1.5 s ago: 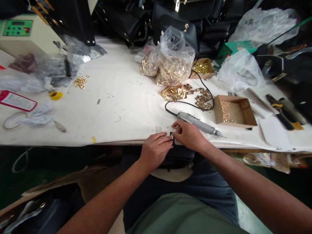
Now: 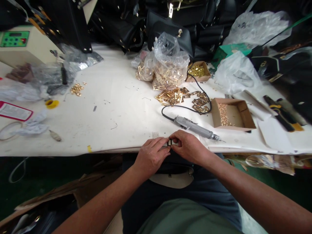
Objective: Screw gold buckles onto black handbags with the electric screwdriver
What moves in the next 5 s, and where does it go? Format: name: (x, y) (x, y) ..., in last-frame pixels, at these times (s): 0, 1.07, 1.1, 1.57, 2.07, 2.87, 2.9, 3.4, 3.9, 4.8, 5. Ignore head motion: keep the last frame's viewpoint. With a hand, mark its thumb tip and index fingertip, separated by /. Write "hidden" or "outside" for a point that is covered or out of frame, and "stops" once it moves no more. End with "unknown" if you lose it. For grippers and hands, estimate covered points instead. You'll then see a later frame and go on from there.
black handbag: (174, 166) (173, 166) (173, 166) (174, 167) (174, 169) (174, 166) (174, 166) (172, 166) (180, 169) (174, 164) (174, 164)
left hand: (168, 152)/(170, 149) (167, 152)/(170, 150) (167, 152)/(170, 150) (166, 151)/(169, 150) (167, 153)/(169, 151) (169, 153)/(169, 146) (169, 153)/(169, 146) (170, 154)/(171, 147) (173, 158)/(172, 151) (169, 153)/(170, 146) (170, 153)/(170, 146)
right hand: (175, 145)/(170, 141) (172, 139)/(170, 134) (171, 139)/(170, 134) (202, 105)/(199, 107) (196, 99)/(195, 101) (170, 141)/(170, 141) (170, 141)/(169, 141) (170, 141)/(169, 142) (170, 143)/(172, 142) (171, 145)/(168, 141) (171, 145)/(168, 140)

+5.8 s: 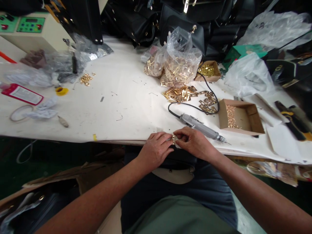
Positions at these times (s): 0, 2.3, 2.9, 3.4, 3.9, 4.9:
black handbag: (176, 160) (173, 169) (175, 161) (175, 158) (176, 158) (173, 160)
left hand: (173, 149)/(175, 143) (176, 156)/(173, 147) (173, 149)/(174, 143) stops
right hand: (177, 141)/(172, 136) (171, 144)/(171, 142) (178, 143)/(175, 138) (178, 143)/(174, 138) (178, 143)/(174, 137) (177, 142)/(173, 141)

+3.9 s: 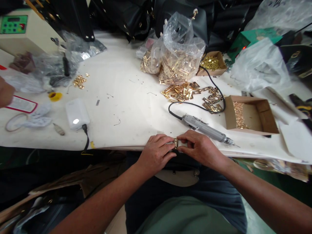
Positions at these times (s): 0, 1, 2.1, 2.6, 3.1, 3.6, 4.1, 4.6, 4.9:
black handbag: (179, 164) (176, 166) (173, 164) (174, 166) (173, 170) (174, 171) (170, 171) (175, 170) (176, 169)
left hand: (176, 153)/(176, 147) (176, 155)/(179, 149) (177, 159)/(174, 152) (177, 159)/(174, 153) (177, 159)/(174, 152) (177, 160)/(175, 154) (176, 157)/(176, 150) (174, 154)/(176, 149) (172, 152)/(177, 146)
right hand: (181, 148)/(176, 141) (180, 147)/(176, 145) (178, 146)/(174, 140) (179, 150)/(173, 146) (179, 151)/(173, 146) (179, 151)/(172, 145) (180, 151)/(174, 146) (183, 149)/(178, 141) (219, 125)/(214, 121)

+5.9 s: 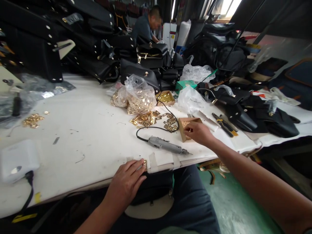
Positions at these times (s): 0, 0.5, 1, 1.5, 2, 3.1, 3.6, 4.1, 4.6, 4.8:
grey electric screwdriver: (167, 146) (166, 143) (174, 126) (173, 126) (172, 127) (159, 141) (160, 141) (162, 140) (162, 134) (160, 135)
left hand: (143, 175)/(147, 168) (144, 176)/(147, 168) (145, 177)/(148, 169) (145, 177)/(148, 169) (146, 176)/(148, 170) (147, 175)/(149, 169) stops
right hand: (187, 130)/(186, 132) (166, 146)/(167, 142) (162, 128)/(167, 134) (160, 126)/(163, 135) (159, 127)/(163, 135) (148, 138)/(153, 145) (148, 140)/(153, 147) (151, 138)/(156, 145) (147, 137)/(151, 146) (145, 138)/(149, 146)

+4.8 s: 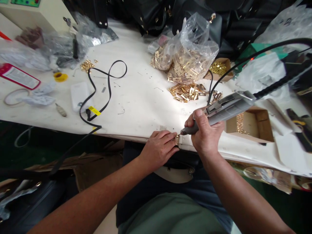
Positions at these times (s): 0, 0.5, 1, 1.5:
grey electric screwdriver: (221, 112) (210, 119) (204, 120) (192, 119)
right hand: (196, 110)/(195, 121) (180, 121)/(184, 128) (177, 122)/(184, 126) (170, 127)/(177, 128)

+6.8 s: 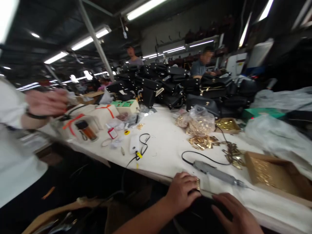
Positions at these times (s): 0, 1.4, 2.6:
black handbag: (201, 215) (204, 207) hidden
right hand: (215, 209)/(214, 201) (192, 153)/(192, 150) (204, 142)/(204, 136)

